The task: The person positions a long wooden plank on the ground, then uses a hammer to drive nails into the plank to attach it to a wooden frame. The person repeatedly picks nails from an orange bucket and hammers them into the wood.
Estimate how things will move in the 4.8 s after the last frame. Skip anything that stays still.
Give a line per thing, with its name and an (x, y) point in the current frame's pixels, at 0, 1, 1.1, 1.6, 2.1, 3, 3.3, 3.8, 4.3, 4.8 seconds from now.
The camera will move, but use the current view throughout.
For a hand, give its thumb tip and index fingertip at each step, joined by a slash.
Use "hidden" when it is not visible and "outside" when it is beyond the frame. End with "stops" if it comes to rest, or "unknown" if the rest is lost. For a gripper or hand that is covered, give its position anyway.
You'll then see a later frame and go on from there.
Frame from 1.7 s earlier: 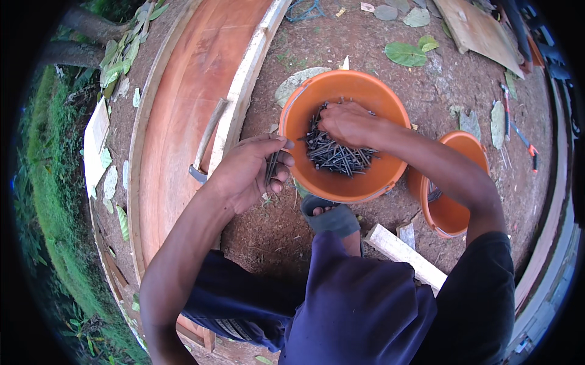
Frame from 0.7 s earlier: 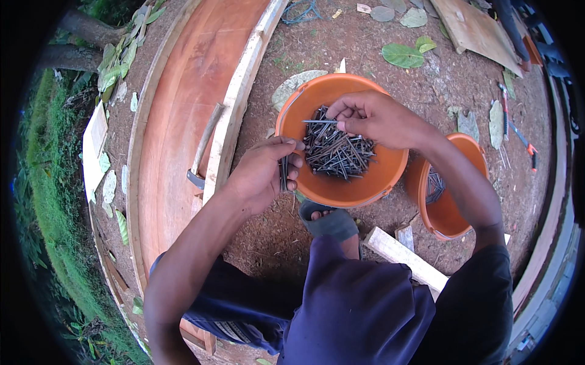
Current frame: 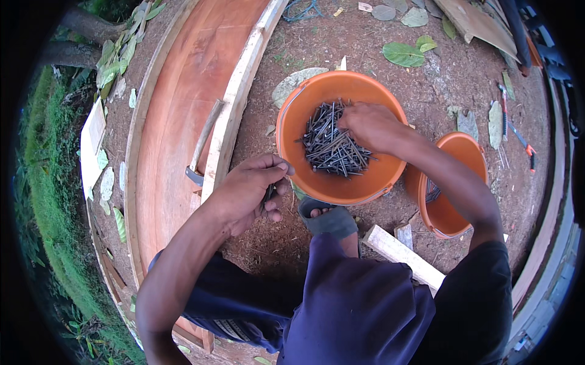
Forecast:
bunch of nails: (269, 193) (266, 182) (269, 181) (299, 171) (272, 186) (293, 166) (279, 154) (270, 181) stops
left hand: (284, 167)/(291, 174) (281, 158)/(285, 165) (282, 154)/(289, 161) (297, 137)/(317, 150) (287, 161)/(292, 167) (297, 127)/(312, 139) (276, 114)/(292, 116) (275, 144)/(285, 149) (280, 150)/(288, 158) (283, 151)/(291, 160)
right hand: (355, 135)/(347, 129) (353, 117)/(354, 112) (350, 118)/(348, 110) (324, 126)/(318, 118) (361, 141)/(360, 141) (332, 125)/(341, 120) (329, 138)/(328, 131) (343, 158)/(342, 153) (349, 114)/(351, 112) (360, 126)/(353, 123)

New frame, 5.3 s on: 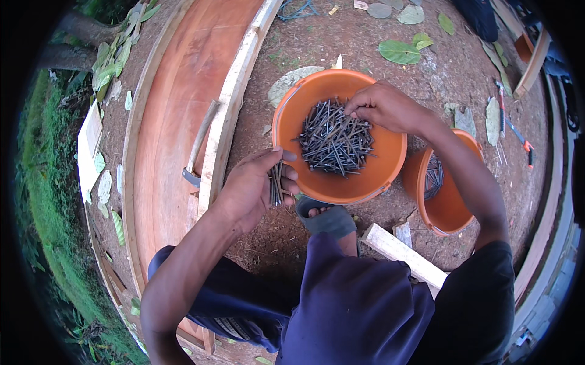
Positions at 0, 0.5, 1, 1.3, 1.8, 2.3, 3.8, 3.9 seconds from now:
bunch of nails: (276, 182) (285, 183) (287, 186) (298, 187) (298, 189) (284, 202) (278, 198) (278, 198)
pair of long nails: hidden (339, 144) (339, 152) (329, 163) (320, 168) (303, 185) hidden hidden
left hand: (279, 150)/(294, 160) (290, 148)/(303, 157) (305, 152)/(313, 158) (329, 151)/(332, 157) (325, 158)/(330, 163) (308, 177)/(321, 166) (294, 168)/(299, 174) (295, 168)/(299, 175)
right hand: (356, 116)/(349, 113) (349, 127)/(339, 124) (349, 130)/(340, 128) (335, 140)/(328, 141) (331, 147)/(326, 145) (354, 122)/(350, 121) (360, 141)/(358, 138) (361, 142)/(358, 138)

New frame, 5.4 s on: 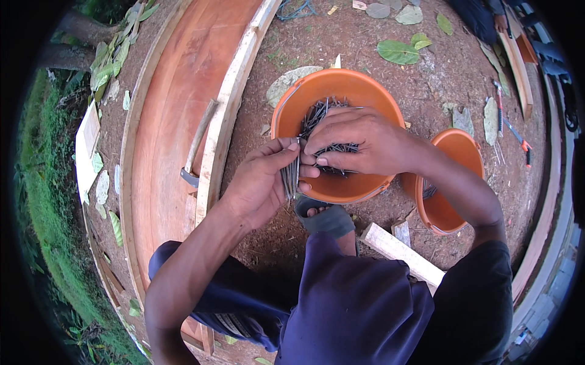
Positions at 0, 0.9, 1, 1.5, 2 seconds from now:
bunch of nails: (291, 173) (286, 185) stops
left hand: (294, 143)/(306, 143) (297, 159)/(307, 153) stops
right hand: (325, 159)/(317, 153) (347, 124)/(351, 116) (351, 117)/(360, 112) (358, 145)/(362, 141) (350, 147)/(355, 147)

